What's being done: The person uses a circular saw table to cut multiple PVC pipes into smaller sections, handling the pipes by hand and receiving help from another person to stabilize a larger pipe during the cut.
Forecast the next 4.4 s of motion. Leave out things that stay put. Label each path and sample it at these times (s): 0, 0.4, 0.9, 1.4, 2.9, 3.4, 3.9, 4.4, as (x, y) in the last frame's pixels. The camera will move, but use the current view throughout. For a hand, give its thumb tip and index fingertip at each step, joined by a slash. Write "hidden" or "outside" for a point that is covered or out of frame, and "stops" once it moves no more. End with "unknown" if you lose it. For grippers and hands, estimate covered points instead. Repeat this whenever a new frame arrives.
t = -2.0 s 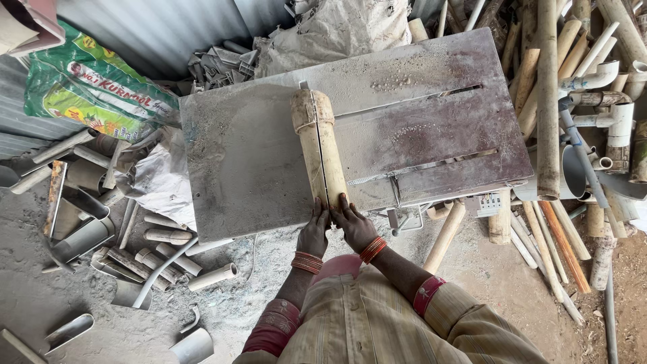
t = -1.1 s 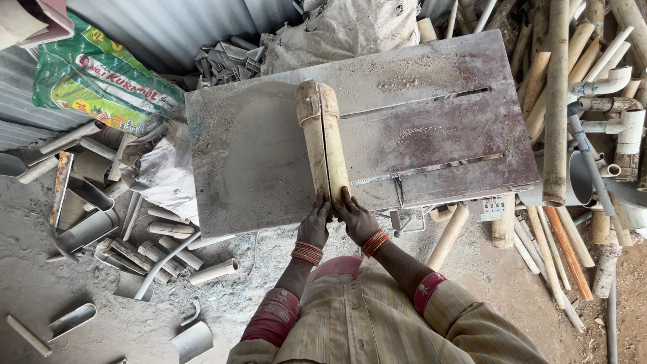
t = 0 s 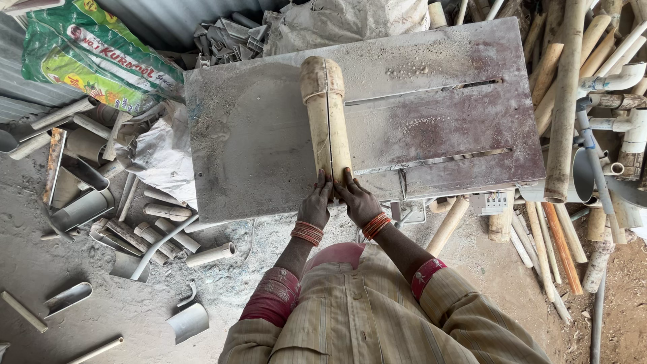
cream PVC pipe half with socket end: (319, 123) (320, 121) (319, 117) (321, 108) (319, 98) (318, 96) (317, 92) (315, 87)
cream PVC pipe half with socket end: (339, 121) (339, 119) (338, 115) (340, 106) (338, 96) (337, 94) (336, 90) (335, 86)
left hand: (325, 201)/(329, 178) (325, 198)/(330, 176) (323, 196)/(329, 173) (326, 186)/(333, 161) (323, 172)/(331, 150) (322, 166)/(328, 145) stops
right hand: (349, 195)/(335, 182) (346, 194)/(335, 179) (346, 190)/(335, 175) (346, 184)/(338, 168) (341, 171)/(337, 154) (340, 164)/(335, 150) stops

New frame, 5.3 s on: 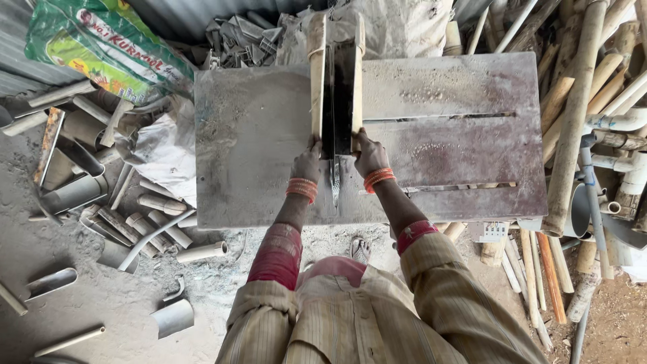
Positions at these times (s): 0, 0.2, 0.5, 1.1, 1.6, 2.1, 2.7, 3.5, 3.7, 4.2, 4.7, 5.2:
cream PVC pipe half with socket end: (318, 86) (297, 96) (333, 97) (314, 86) (288, 192) (278, 201) (273, 217) (284, 313) (280, 320) (289, 342) (263, 342) (195, 288)
cream PVC pipe half with socket end: (351, 85) (359, 89) (372, 91) (358, 195) (355, 217) (364, 247) (410, 250) (317, 363) outside outside outside (182, 338)
left hand: (314, 164)/(318, 142) (293, 164)/(291, 145) (290, 160)/(288, 152) (297, 146)/(292, 145) (270, 254)/(277, 249) (237, 265)/(281, 244) (270, 297)/(262, 258) outside/(278, 350) outside/(258, 360) outside outside outside
right hand: (357, 151)/(353, 134) (368, 139)/(379, 127) (378, 138)/(381, 147) (364, 253)/(369, 243) (351, 281)/(353, 250) (397, 269)/(350, 255) (378, 316)/(417, 277) outside outside outside outside (226, 333)/(230, 310)

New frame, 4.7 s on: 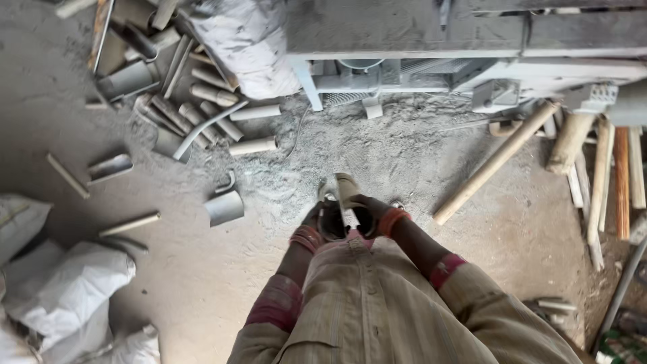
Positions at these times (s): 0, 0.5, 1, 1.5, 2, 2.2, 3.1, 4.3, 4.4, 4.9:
cream PVC pipe half with socket end: (328, 205) (267, 142) (202, 73) stops
cream PVC pipe half with socket end: (352, 202) (241, 99) (174, 37) stops
left hand: (326, 200)/(339, 204) (154, 128)/(144, 130) (266, 119)/(257, 116) (405, 144)/(401, 134) (508, 89)/(507, 90) (571, 72)/(582, 48) outside (637, 71)/outside (644, 71)/outside (561, 118)/(549, 105)
right hand: (352, 200)/(354, 211) (318, 133)/(321, 120) (477, 317)/(472, 322) (519, 248)/(517, 247) (598, 224)/(592, 225) (628, 201)/(623, 203) outside outside outside outside

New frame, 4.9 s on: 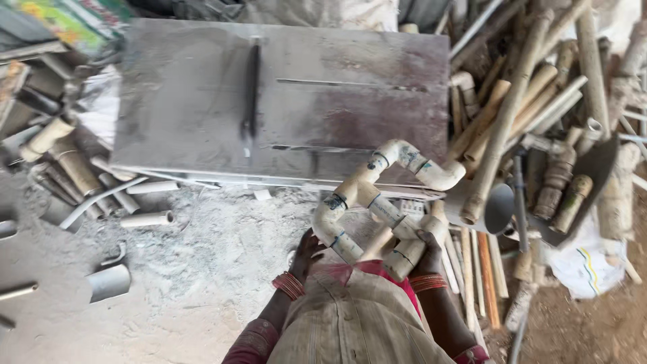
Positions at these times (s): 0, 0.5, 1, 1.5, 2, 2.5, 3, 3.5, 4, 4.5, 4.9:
branched PVC pipe assembly with elbows and tees: (374, 197) (260, 208) (194, 214) (175, 210) (172, 201) (167, 200) (169, 198) stops
left hand: (317, 242)/(315, 226) (219, 240)/(235, 232) (136, 241)/(150, 243) (112, 231)/(131, 235) (117, 215)/(128, 218) (115, 210)/(126, 216) (115, 207)/(127, 216) (110, 207)/(123, 214) (110, 204)/(122, 212) (112, 203)/(121, 212) (116, 201)/(123, 213)
right hand: (422, 233)/(410, 227) (291, 230)/(287, 232) (264, 194)/(278, 193) (242, 179)/(269, 168) (250, 172)/(275, 166) (240, 174)/(266, 174) (235, 180)/(257, 185) (233, 178)/(255, 181) stops

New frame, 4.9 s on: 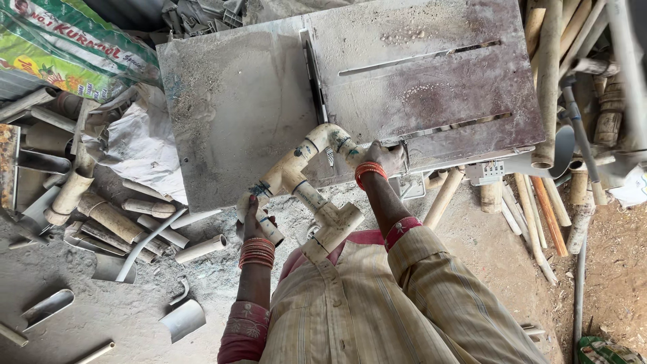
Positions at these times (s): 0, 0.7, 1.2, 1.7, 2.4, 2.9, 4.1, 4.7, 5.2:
left hand: (255, 196)/(251, 211) (256, 197)/(253, 209) (255, 197)/(250, 210) (256, 197)/(249, 209) (254, 194)/(244, 211) (254, 193)/(245, 210) (252, 188)/(244, 202) stops
right hand: (366, 159)/(377, 162) (364, 159)/(375, 161) (366, 156)/(376, 158) (367, 155)/(377, 157) (376, 144)/(378, 141) (376, 141)/(379, 139) (376, 138)/(388, 147) stops

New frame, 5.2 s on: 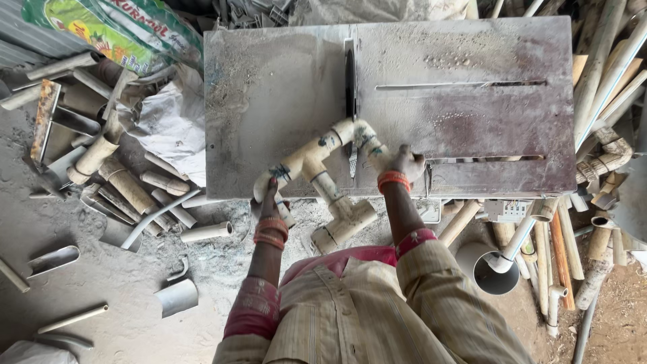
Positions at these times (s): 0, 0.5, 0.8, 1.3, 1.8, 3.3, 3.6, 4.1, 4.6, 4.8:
branched PVC pipe assembly with elbows and tees: (319, 174) (319, 175) (317, 174) (321, 171) (320, 169) (323, 164) (324, 161) (324, 158) (322, 134) (324, 144)
left hand: (273, 180)/(266, 192) (275, 178)/(261, 189) (273, 179)/(259, 190) (276, 181)/(262, 194) (275, 177)/(266, 186) (276, 171)/(275, 175) (276, 166)/(278, 176) (278, 164)/(279, 174) (278, 138)/(273, 141) (282, 156)/(261, 158)
right hand: (406, 147)/(416, 155) (405, 150)/(414, 159) (407, 150)/(414, 158) (407, 143)/(416, 150) (407, 138)/(417, 147) (408, 136)/(414, 145) (407, 136)/(416, 142) (407, 133)/(414, 141) (403, 118)/(410, 127) (405, 125)/(411, 134)

